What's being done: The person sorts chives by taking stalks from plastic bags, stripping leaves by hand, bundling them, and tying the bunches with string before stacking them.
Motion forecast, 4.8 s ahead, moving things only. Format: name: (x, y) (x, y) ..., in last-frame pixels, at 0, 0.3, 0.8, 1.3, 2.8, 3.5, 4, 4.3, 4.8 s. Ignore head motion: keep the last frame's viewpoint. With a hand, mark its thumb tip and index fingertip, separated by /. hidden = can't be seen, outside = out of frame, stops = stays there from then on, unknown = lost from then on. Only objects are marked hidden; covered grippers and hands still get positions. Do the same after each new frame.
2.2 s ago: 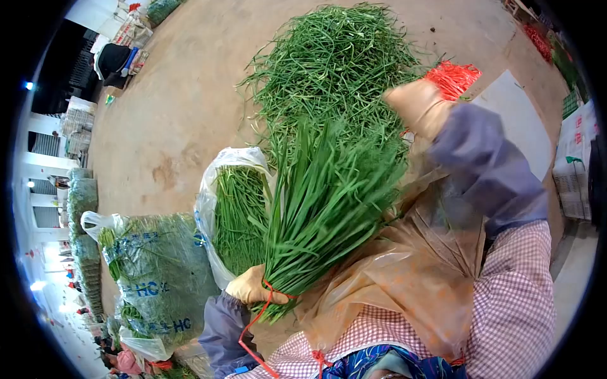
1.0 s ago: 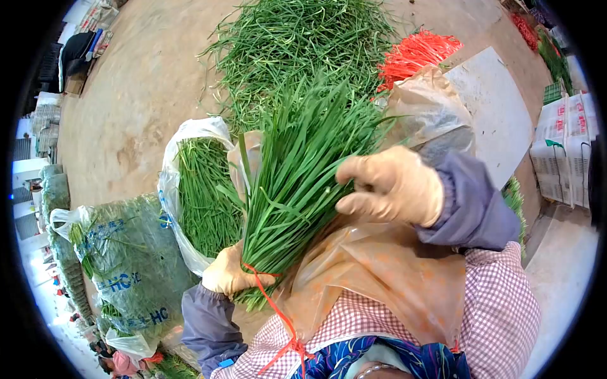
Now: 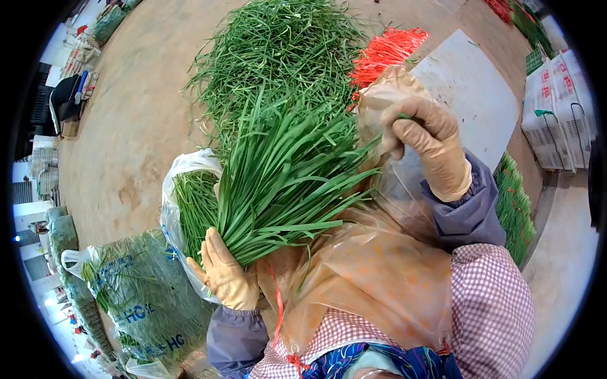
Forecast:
chive bundle tied with red string: (280, 189) (282, 193) (281, 197) (265, 214) (268, 257) (362, 197) (554, 183) (568, 249) (479, 290)
left hand: (253, 262)/(209, 230) (254, 259)/(218, 225) (270, 266)/(257, 235) (267, 262)/(269, 236) (297, 261)/(277, 203) (348, 203)/(343, 180) (537, 218)/(519, 125) (489, 174)/(462, 119) (374, 117)/(361, 103)
right hand: (397, 123)/(386, 122) (362, 168)/(355, 162) (390, 108)/(385, 105) (287, 199)/(300, 199) (253, 222)/(240, 158) (344, 208)/(342, 139) (519, 211)/(525, 149) (571, 244)/(579, 225) (463, 284)/(466, 259)

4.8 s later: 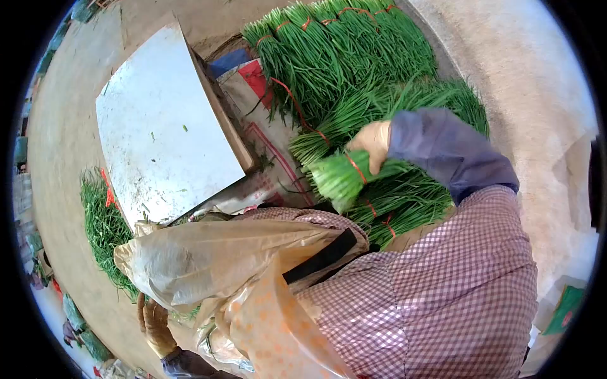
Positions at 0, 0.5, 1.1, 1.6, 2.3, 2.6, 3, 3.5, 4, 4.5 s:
chive bundle tied with red string: (389, 166) (375, 108) (382, 177) (374, 176) (346, 173) stops
left hand: (144, 307)/(141, 294) (168, 300)/(163, 292) (183, 301)/(183, 295) (192, 309)/(198, 303) (205, 298)/(203, 292) (211, 303)/(205, 298) (213, 299)/(207, 292) (215, 297)/(210, 291) (214, 294)/(209, 288) (214, 304)/(208, 296)
right hand: (376, 172)/(349, 148) (360, 133)/(334, 106) (372, 186)/(349, 159) (361, 174)/(344, 153) (291, 159)/(285, 140) (312, 162)/(304, 147) (302, 129)/(300, 122) (317, 128)/(326, 118) (313, 129)/(313, 127) (266, 208)/(262, 199)

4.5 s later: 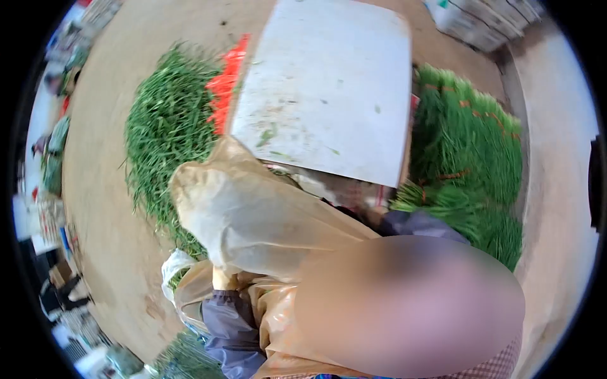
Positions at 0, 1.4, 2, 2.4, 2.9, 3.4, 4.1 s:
single red tying string: hidden hidden (271, 58) (350, 92) (185, 310) hidden hidden
left hand: (239, 258)/(236, 247) (231, 277)/(221, 268) (244, 277)/(225, 255) (200, 323)/(178, 308) (222, 319)/(220, 313) (245, 302)/(245, 297) (214, 312)/(214, 310)
right hand: (345, 212)/(344, 202) (214, 96)/(222, 94) (295, 19)/(293, 27) (342, 49)/(348, 41) (164, 308)/(163, 303) (234, 304)/(232, 300) (229, 285)/(227, 284)

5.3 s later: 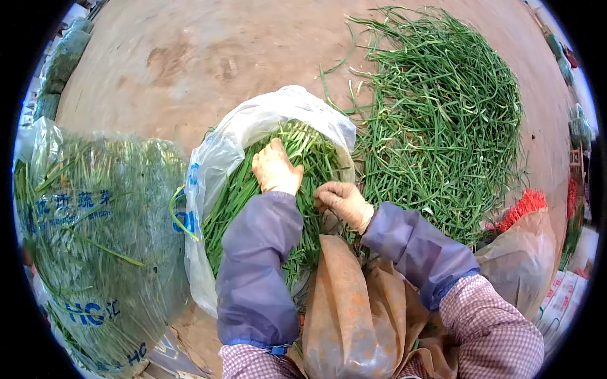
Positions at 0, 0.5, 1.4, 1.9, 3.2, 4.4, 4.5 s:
loose handful of chives: (289, 180) (279, 182) (287, 268) (333, 247) (489, 376) (490, 366) (491, 365)
left hand: (300, 167)/(279, 145) (274, 169)/(251, 147) (281, 245)/(282, 212) (302, 208)/(318, 216) outside/(496, 345) outside/(482, 362) outside/(483, 361)
right hand: (320, 195)/(315, 196) (334, 152)/(327, 138) (287, 277)/(264, 257) (353, 215)/(360, 195) unknown

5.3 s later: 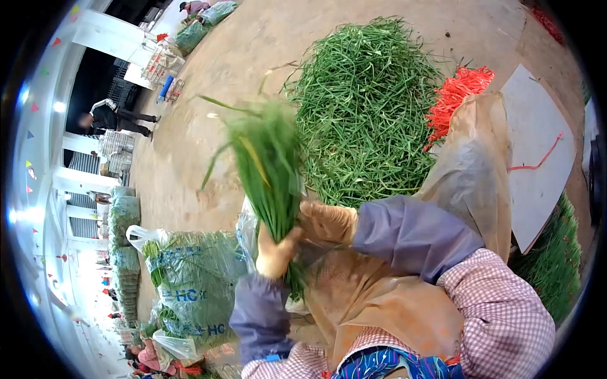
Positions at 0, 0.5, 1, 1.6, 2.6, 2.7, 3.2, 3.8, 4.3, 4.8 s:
loose handful of chives: (270, 185) (301, 248) (309, 250) (311, 251) (325, 250) (326, 258) (338, 257) (341, 273) (351, 261) (352, 263)
left hand: (298, 230)/(283, 208) (309, 296)/(303, 280) (321, 293)/(298, 271) (323, 296)/(305, 275) (319, 303)/(295, 268) (320, 305)/(297, 267) (322, 308)/(307, 274) (321, 305)/(322, 275) (323, 306)/(317, 278) (326, 304)/(315, 279)
right hand: (301, 205)/(274, 206) (298, 158)/(295, 160) (312, 233)/(317, 219) (316, 221)/(315, 206) (308, 206)/(303, 156) (310, 245)/(311, 210) (328, 160)/(332, 167) (332, 256)/(330, 242) (376, 113)/(370, 120) (368, 223)/(373, 216)

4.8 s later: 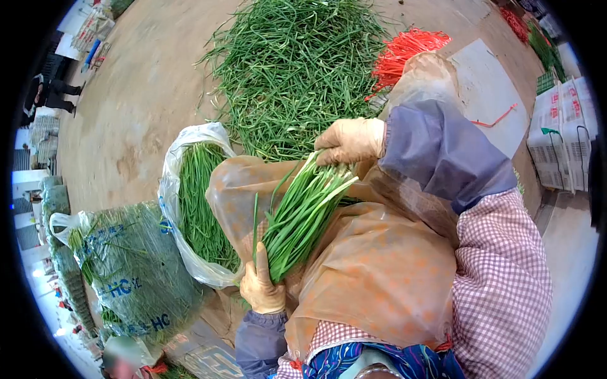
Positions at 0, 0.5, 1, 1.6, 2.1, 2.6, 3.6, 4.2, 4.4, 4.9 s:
loose handful of chives: (299, 218) (280, 216) (255, 216) (250, 215) (240, 214) (242, 213) (306, 229) (309, 217) stops
left hand: (274, 273)/(257, 243) (263, 271)/(249, 242) (268, 277)/(260, 260) (266, 281)/(259, 267) (269, 275)/(268, 273) (275, 275)/(267, 267) (253, 253)/(217, 186) (318, 236)/(314, 202) (315, 229)/(312, 202) (314, 230)/(309, 203)
right hand: (318, 164)/(321, 159) (297, 148)/(292, 152) (310, 101)/(307, 84) (306, 27)/(310, 31) (281, 162)/(277, 154) (284, 156)/(272, 144) (298, 141)/(276, 176) (334, 93)/(318, 97) (313, 181)/(310, 159) (336, 99)/(327, 104)

